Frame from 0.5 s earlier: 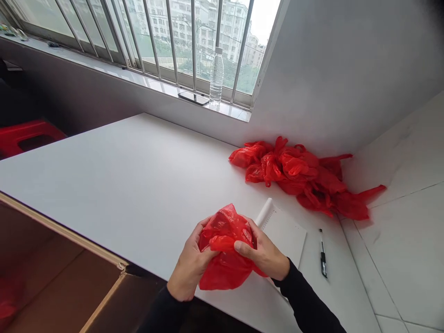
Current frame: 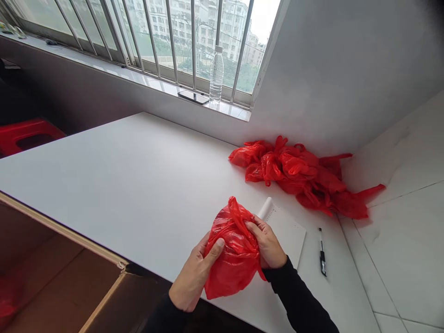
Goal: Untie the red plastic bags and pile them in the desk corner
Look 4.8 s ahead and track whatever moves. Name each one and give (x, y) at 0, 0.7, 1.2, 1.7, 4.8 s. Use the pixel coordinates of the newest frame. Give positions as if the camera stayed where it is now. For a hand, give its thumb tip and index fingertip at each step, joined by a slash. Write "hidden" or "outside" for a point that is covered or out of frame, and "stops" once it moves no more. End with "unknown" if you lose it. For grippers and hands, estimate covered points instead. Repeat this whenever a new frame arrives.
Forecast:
knotted red plastic bag: (232, 250) (228, 249) (233, 244) (220, 245) hidden
knotted red plastic bag: (272, 165) (272, 165) (272, 165) (272, 165) (276, 148)
left hand: (224, 240)/(228, 225) (227, 247)/(228, 233) (232, 255)/(230, 229) (192, 214)/(196, 228) unknown
right hand: (246, 220)/(240, 218) (239, 237)/(236, 220) (244, 230)/(239, 220) (235, 243)/(231, 235) (286, 146)/(281, 144)

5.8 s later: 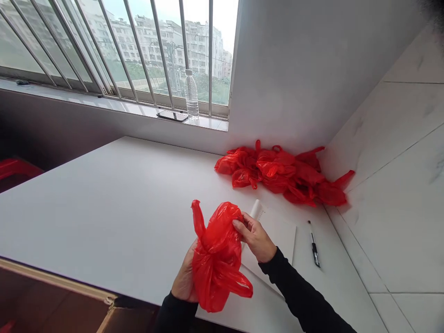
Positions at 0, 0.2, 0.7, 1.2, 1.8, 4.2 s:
knotted red plastic bag: (219, 257) (217, 257) (224, 264) (221, 265) (216, 268) hidden
left hand: (214, 242)/(218, 231) (210, 244)/(212, 226) (225, 255)/(222, 232) unknown
right hand: (234, 220)/(229, 219) (233, 221)/(227, 220) (227, 230)/(226, 225) (228, 245)/(224, 235) (232, 256)/(228, 235) unknown

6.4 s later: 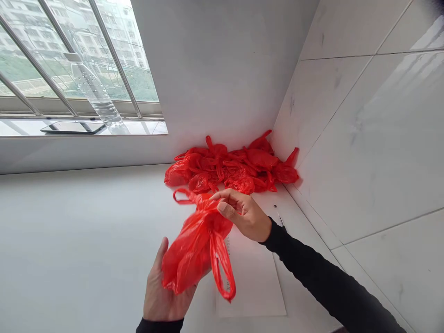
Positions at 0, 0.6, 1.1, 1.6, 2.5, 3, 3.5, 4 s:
red plastic bag with long loop handles: (196, 245) (184, 272) (195, 278) (184, 284) (184, 272) (182, 272) (176, 268) (167, 267)
knotted red plastic bag: (239, 180) (249, 175) (235, 173) stops
left hand: (183, 237)/(196, 232) (165, 282)/(170, 276) (169, 280)/(177, 265) (168, 278)/(171, 264) (173, 290)/(171, 265) (171, 291)/(168, 266) (174, 294)/(167, 270) (155, 293)/(150, 270)
right hand: (222, 198)/(217, 195) (248, 168)/(248, 161) (184, 247)/(185, 245) (178, 264)/(178, 250) (180, 252)/(180, 251) (181, 254)/(179, 248) (179, 251)/(184, 252) (185, 263)/(183, 266)

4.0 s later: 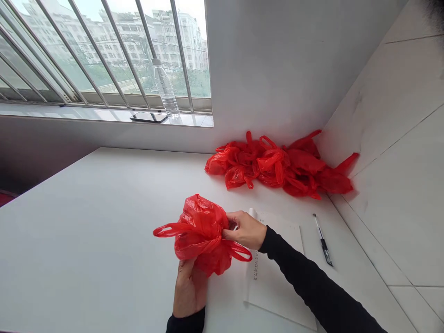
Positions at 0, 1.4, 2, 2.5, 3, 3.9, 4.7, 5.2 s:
red plastic bag with long loop handles: (203, 236) (223, 268) (214, 265) (213, 254) (211, 250) (214, 234) (213, 243) (212, 259)
left hand: (197, 251)/(192, 233) (202, 253)/(208, 242) (202, 252)/(205, 249) (217, 256)/(216, 246) (211, 254)/(210, 246) (220, 263)/(204, 229) (215, 258)/(203, 230) (173, 250)/(180, 248)
right hand: (221, 236)/(219, 237) (211, 235)/(215, 236) (213, 250)/(215, 247) (218, 242)/(224, 242) (218, 236)/(218, 235) (224, 220)/(219, 224) (221, 239)/(218, 234) (230, 251)/(221, 241)

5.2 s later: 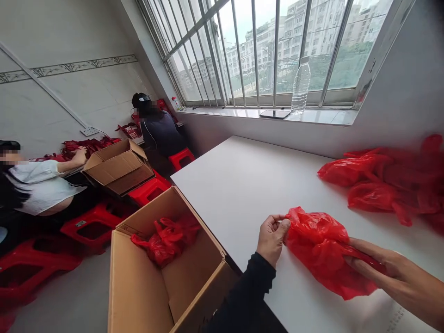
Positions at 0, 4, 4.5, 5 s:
small knotted red plastic bag: (375, 197) (375, 197) (365, 197) (375, 205)
right hand: (352, 259)/(336, 240) (361, 191)/(367, 182) (397, 196)/(386, 187) outside/(442, 196)

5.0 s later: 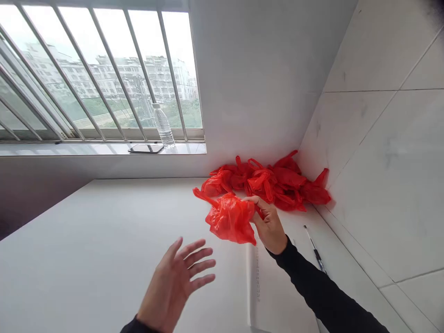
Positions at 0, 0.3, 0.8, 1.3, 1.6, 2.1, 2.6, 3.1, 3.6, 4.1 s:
small knotted red plastic bag: (231, 219) (231, 232) (238, 240) (240, 241) (238, 239) (233, 235) (234, 236) (235, 229) (233, 238) (232, 227)
right hand: (246, 210)/(239, 207) (252, 205)/(241, 205) (240, 220)/(236, 213) (241, 217)/(239, 211) (242, 213)/(239, 210) (239, 227)/(233, 220) (238, 224)/(235, 222) (240, 219)/(238, 216) (237, 231)/(235, 229) (238, 223)/(235, 216)

